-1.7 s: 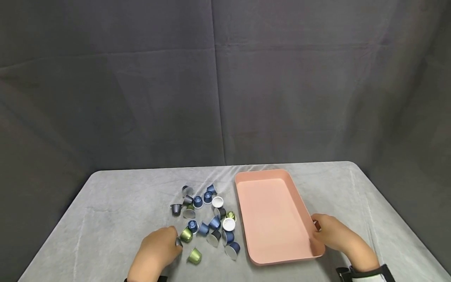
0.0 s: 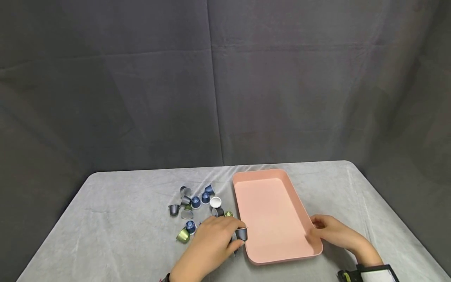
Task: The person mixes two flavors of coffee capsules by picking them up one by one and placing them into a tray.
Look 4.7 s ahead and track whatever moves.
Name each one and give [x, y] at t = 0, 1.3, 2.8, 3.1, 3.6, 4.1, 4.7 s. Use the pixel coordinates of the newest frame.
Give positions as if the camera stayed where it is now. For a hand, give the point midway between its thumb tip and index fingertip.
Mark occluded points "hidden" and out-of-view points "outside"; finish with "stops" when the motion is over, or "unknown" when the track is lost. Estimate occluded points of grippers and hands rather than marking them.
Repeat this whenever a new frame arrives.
dark gray coffee capsule: [242, 234] [255, 252] stops
left hand: [244, 229] [255, 239] [210, 210] [195, 205] [190, 212] [189, 224] [192, 230]

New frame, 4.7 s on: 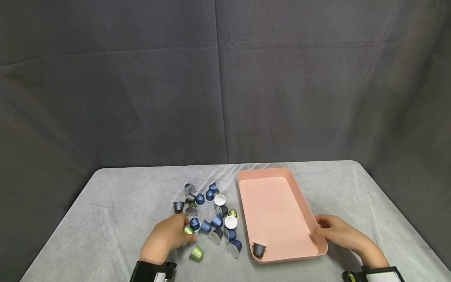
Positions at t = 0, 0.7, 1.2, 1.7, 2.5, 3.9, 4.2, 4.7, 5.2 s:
green coffee capsule: [188, 231] [188, 231] [181, 225] [185, 218] [225, 223] [258, 245] [260, 252] stops
left hand: [196, 227] [194, 229] [188, 224] [194, 214] [229, 219] [258, 237] [257, 236] [255, 235] [247, 234]

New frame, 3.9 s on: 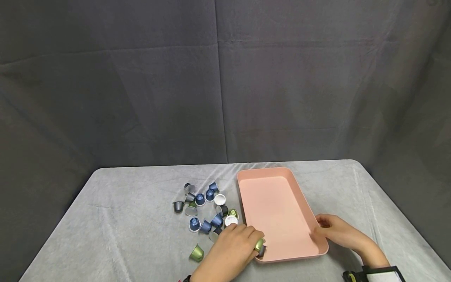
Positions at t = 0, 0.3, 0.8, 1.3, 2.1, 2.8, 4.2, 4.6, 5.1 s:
green coffee capsule: [197, 254] [197, 254] [197, 254] [197, 254] [197, 254] [197, 254] [199, 250] [198, 241] [242, 231]
left hand: [258, 236] [257, 236] [256, 235] [248, 234] [218, 224] [204, 240] [199, 245] [199, 234] [244, 225]

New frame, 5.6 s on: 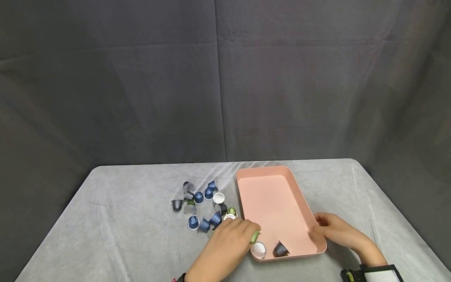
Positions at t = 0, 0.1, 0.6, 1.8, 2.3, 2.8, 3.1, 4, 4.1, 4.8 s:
blue coffee capsule: [193, 222] [193, 222] [193, 222] [193, 222] [193, 222] [193, 222] [195, 223] [197, 223] [196, 223] [201, 210]
left hand: [254, 228] [255, 229] [258, 235] [234, 221] [208, 220] [201, 220] [198, 219] [198, 217] [198, 218] [205, 206]

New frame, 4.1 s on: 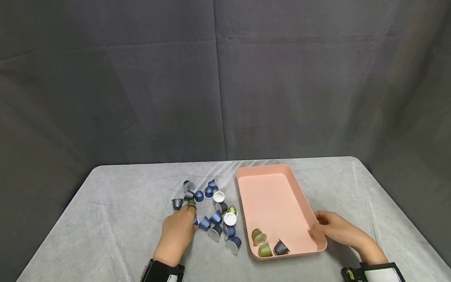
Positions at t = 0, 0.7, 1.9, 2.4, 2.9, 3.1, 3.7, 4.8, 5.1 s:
blue coffee capsule: [196, 222] [201, 209] [249, 227] [261, 239] [262, 244] [261, 245] [257, 244] stops
left hand: [198, 216] [205, 205] [251, 222] [261, 234] [262, 237] [262, 237] [250, 230] [212, 213] [210, 215]

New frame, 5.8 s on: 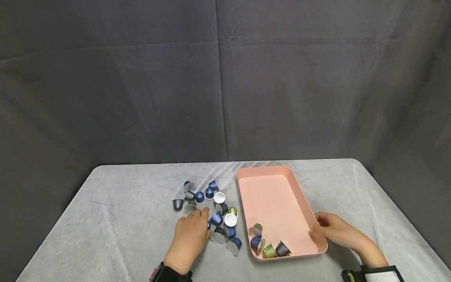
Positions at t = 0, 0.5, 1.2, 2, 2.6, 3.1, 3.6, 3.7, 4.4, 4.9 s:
blue coffee capsule: [209, 225] [208, 224] [207, 212] [226, 211] [248, 225] [262, 238] [262, 242] [262, 242] [266, 236] [266, 236]
left hand: [211, 216] [208, 219] [209, 206] [228, 207] [247, 218] [258, 227] [259, 232] [259, 231] [256, 229] [254, 225]

